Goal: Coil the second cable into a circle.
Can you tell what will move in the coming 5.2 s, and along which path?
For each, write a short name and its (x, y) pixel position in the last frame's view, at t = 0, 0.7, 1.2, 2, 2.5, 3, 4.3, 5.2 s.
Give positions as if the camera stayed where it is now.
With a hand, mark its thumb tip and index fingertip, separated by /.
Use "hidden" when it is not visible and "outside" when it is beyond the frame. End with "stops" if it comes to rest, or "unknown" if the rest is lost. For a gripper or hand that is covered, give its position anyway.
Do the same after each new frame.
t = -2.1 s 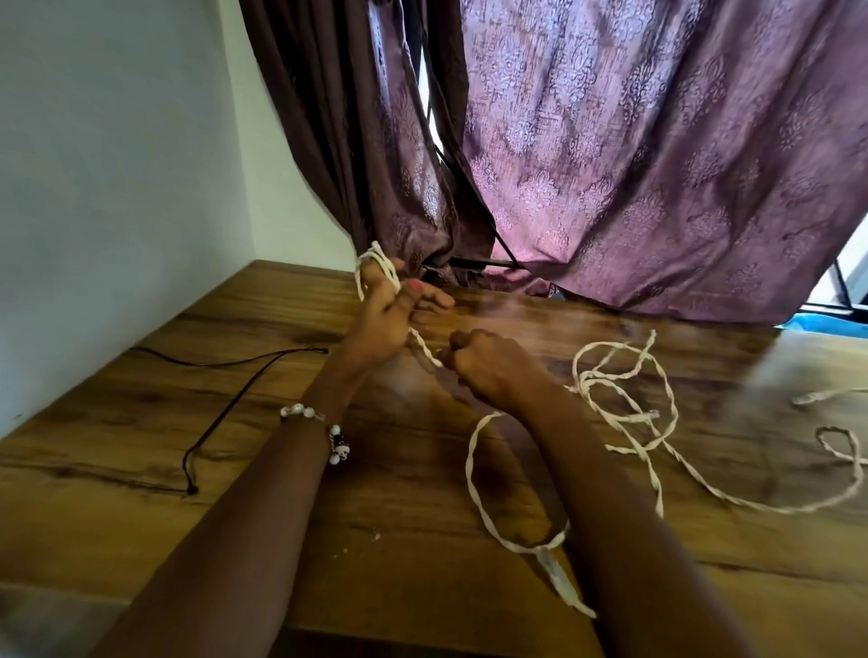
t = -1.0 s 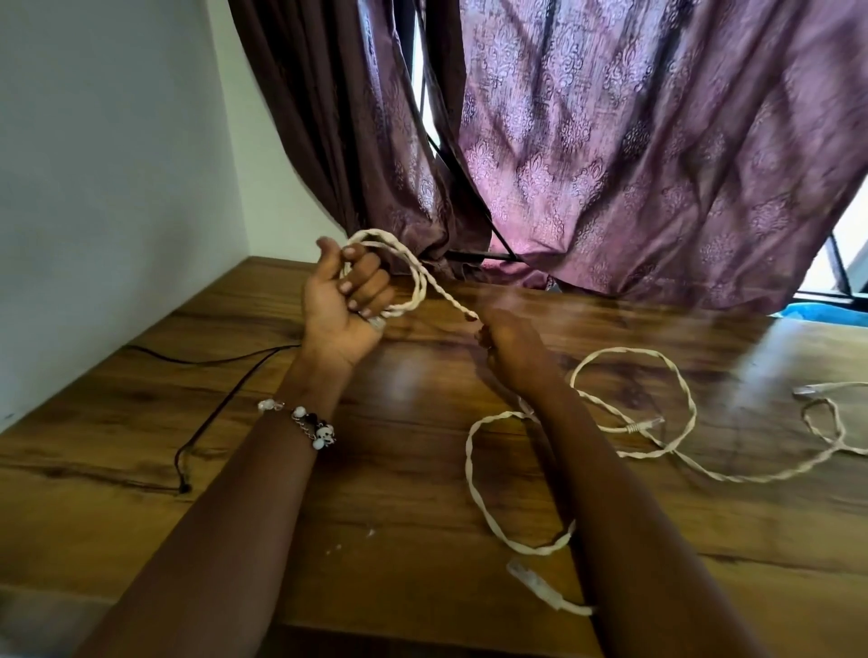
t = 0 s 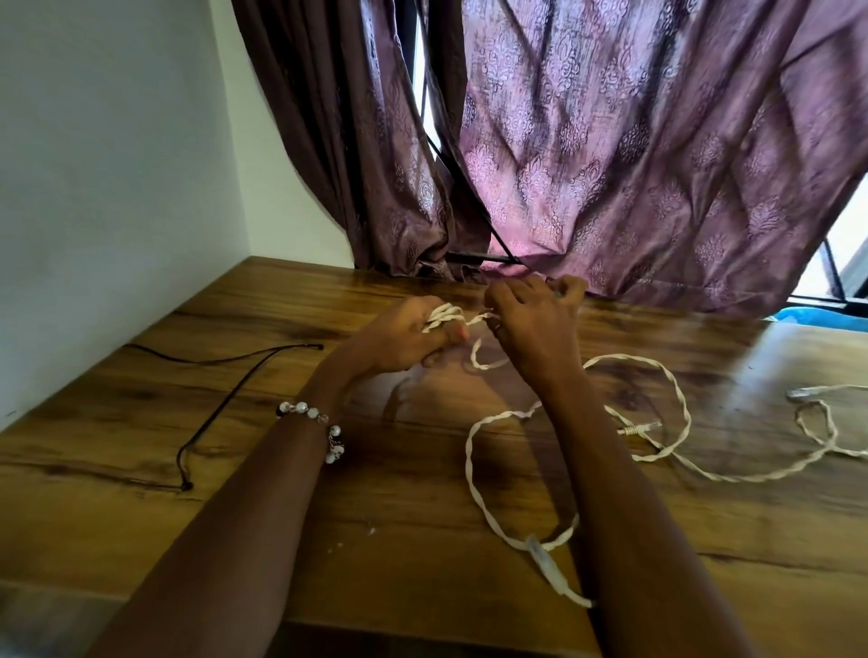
white twisted cable: (454, 320) (423, 301) (438, 312) (436, 299) (437, 290) (431, 303) (372, 306) (453, 335)
left hand: (469, 323)/(452, 334) (381, 247)/(386, 282) (413, 268)/(402, 294) (418, 271)/(413, 299) (419, 270)/(415, 304) (405, 258)/(388, 291) (330, 270)/(339, 291) (449, 289)/(462, 327)
right hand: (501, 318)/(498, 301) (472, 349)/(461, 328) (519, 322)/(507, 307) (499, 263)/(486, 257) unknown

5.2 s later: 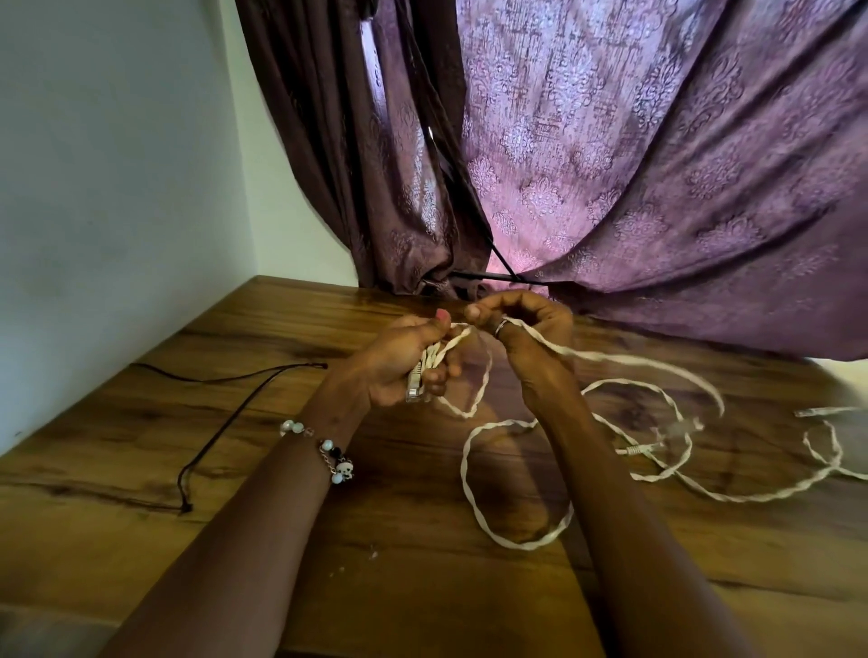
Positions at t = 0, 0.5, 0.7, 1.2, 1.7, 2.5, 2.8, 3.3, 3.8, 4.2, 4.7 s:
white twisted cable: (454, 355) (466, 362) (467, 362) (443, 346) (428, 335) (407, 313) (407, 331) (455, 362) (451, 370) (441, 369) (450, 357)
left hand: (451, 309)/(464, 348) (472, 334)/(460, 346) (477, 357)/(472, 351) (431, 311)/(425, 330) (399, 289)/(397, 319) (363, 261)/(383, 283) (405, 276)/(446, 303) (462, 313)/(477, 356) (444, 298)/(442, 344) (444, 292)/(439, 324) (436, 293)/(440, 306)
right hand: (472, 311)/(479, 309) (467, 349)/(466, 336) (475, 339)/(468, 324) (474, 349)/(466, 322) (502, 302)/(514, 266) (484, 340)/(491, 341) (431, 356)/(414, 349) (479, 364)/(470, 342) (465, 323)/(455, 319) (464, 325)/(448, 307) (473, 324)/(462, 302)

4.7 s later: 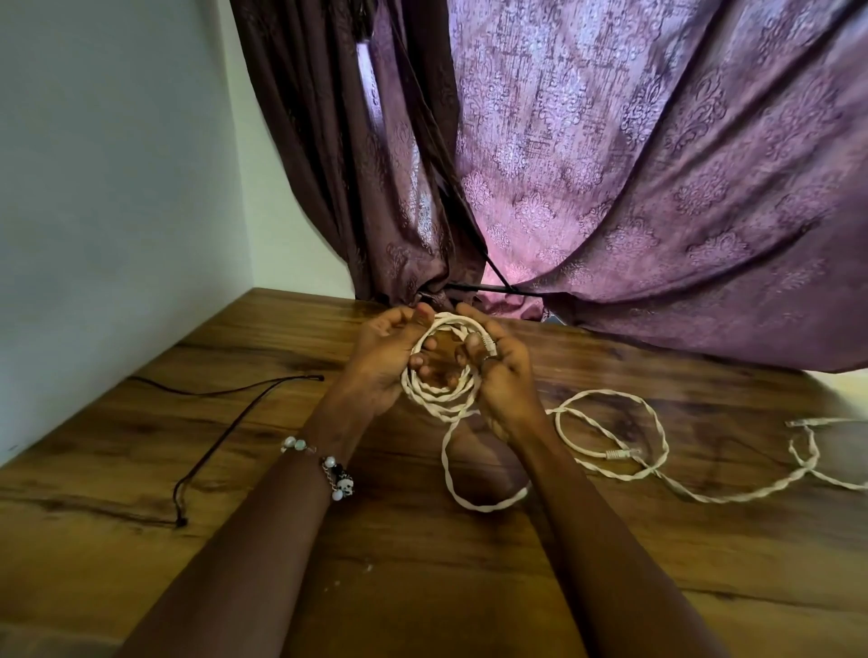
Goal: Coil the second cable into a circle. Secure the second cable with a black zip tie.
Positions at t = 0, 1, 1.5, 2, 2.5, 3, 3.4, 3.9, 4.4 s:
white twisted cable: (445, 369) (453, 392) (450, 387) (456, 393) (429, 406) (407, 420) (418, 407) (457, 354) (456, 352)
black zip tie: (224, 437) (224, 437) (224, 437) (224, 437) (224, 437) (221, 444) (269, 408) (345, 408) (465, 350)
left hand: (431, 306)/(435, 319) (465, 334)/(466, 331) (444, 322)/(439, 331) (450, 328)/(444, 337) (374, 336)/(380, 322) (167, 502)/(218, 487) (312, 421)/(316, 411) (457, 342)/(450, 351) (454, 350)/(456, 337)
right hand: (467, 336)/(456, 314) (470, 336)/(459, 324) (460, 315)/(454, 339) (465, 329)/(467, 351) (434, 344)/(441, 362) (412, 354)/(420, 370) (433, 337)/(435, 362) (486, 293)/(477, 327) (475, 312)/(461, 310)

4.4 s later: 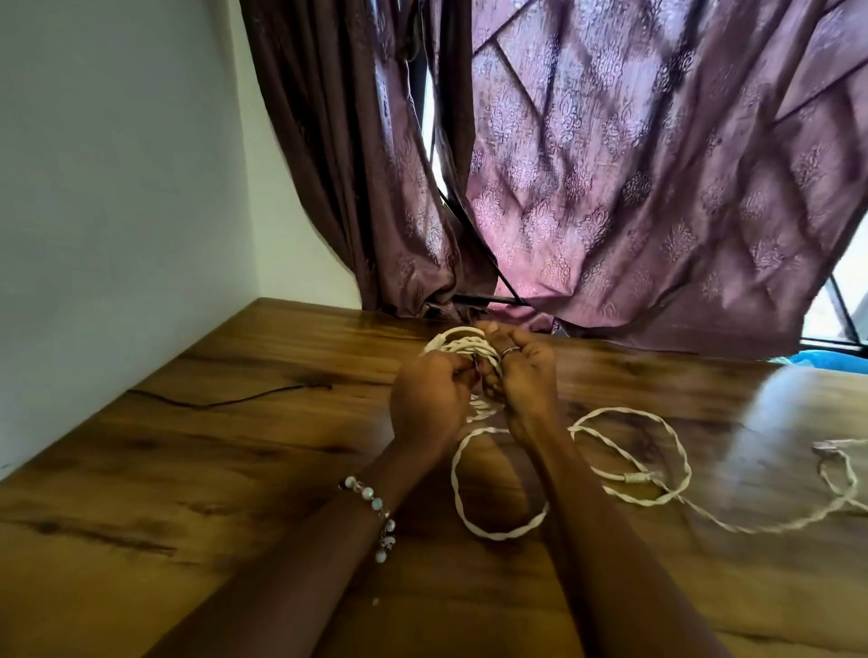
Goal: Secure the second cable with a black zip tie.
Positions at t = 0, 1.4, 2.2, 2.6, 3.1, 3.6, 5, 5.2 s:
white twisted cable: (469, 369) (503, 383) (480, 400) (488, 399) (485, 398) (484, 400) (483, 417) (467, 418)
black zip tie: (477, 366) (475, 349) (457, 374) (473, 392) (474, 401) (471, 403) (455, 423) (469, 394)
left hand: (467, 367)/(468, 353) (437, 332)/(456, 338) (427, 314)/(439, 315) (466, 351)/(475, 368) (461, 360)/(467, 377) (459, 357)/(465, 373) (476, 348)/(488, 332) (460, 328)/(463, 332)
right hand: (489, 328)/(474, 326) (538, 331)/(525, 328) (486, 343)/(479, 332) (493, 345)/(493, 332) (498, 350)/(493, 338) (496, 349)/(490, 341) (477, 364)/(468, 361) (465, 368)/(454, 355)

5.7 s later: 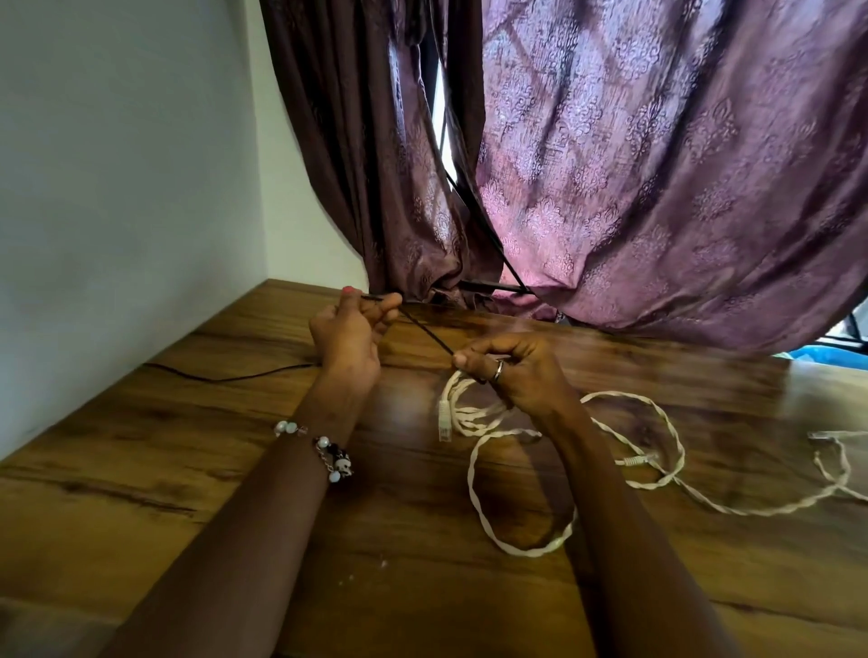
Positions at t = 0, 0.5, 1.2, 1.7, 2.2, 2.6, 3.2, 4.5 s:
white twisted cable: (471, 404) (475, 391) (461, 405) (478, 393) (480, 400) (479, 409) (464, 394) (489, 388)
black zip tie: (431, 332) (491, 364) (450, 330) (489, 315) (523, 288) (537, 285) (461, 295) (477, 382)
left hand: (353, 288)/(365, 297) (472, 322)/(475, 328) (440, 304)/(446, 313) (482, 332)/(490, 327) (487, 339)/(488, 332) (489, 344)/(490, 341) (444, 345)/(455, 337) (477, 339)/(485, 327)
right hand: (459, 358)/(456, 355) (476, 328)/(472, 344) (457, 346)/(450, 343) (481, 326)/(480, 320) (499, 323)/(490, 320) (517, 309)/(518, 305) (459, 332)/(449, 337) (484, 381)/(473, 370)

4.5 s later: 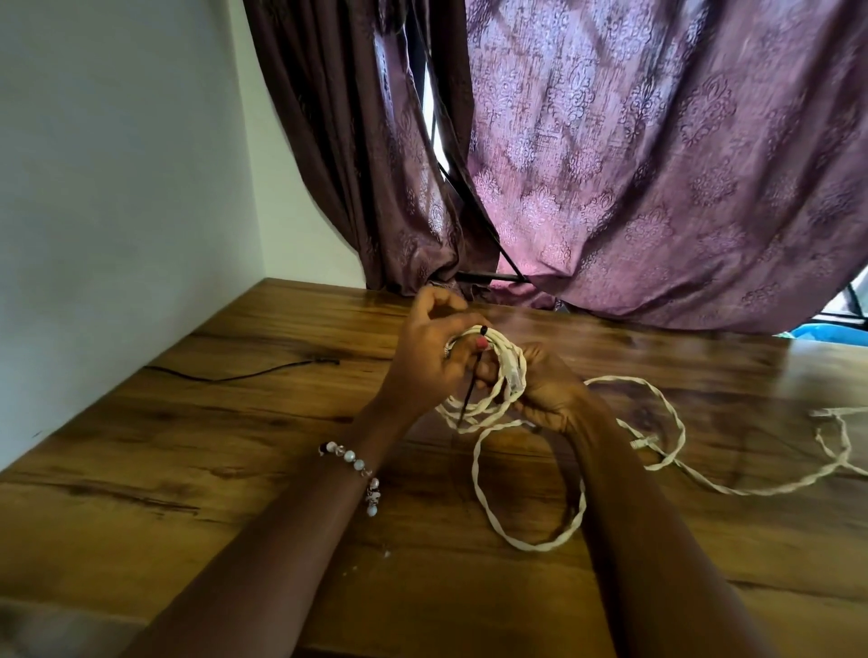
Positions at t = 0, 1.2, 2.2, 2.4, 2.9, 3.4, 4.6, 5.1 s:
white twisted cable: (487, 379) (454, 387) (480, 371) (479, 372) (485, 377) (486, 388) (463, 379) (467, 373)
black zip tie: (475, 373) (511, 323) (472, 325) (472, 326) (480, 331) (501, 331) (463, 351) (458, 351)
left hand: (474, 329)/(481, 317) (449, 334)/(461, 329) (459, 325)/(469, 310) (455, 324)/(469, 309) (470, 333)/(481, 314) (497, 355)/(489, 340) (457, 329)/(468, 333) (465, 335)/(467, 326)
right hand: (483, 372)/(471, 361) (466, 348)/(456, 313) (480, 364)/(466, 355) (479, 358)/(464, 343) (488, 341)/(474, 332) (500, 328)/(502, 324) (460, 344)/(461, 318) (496, 323)/(486, 319)

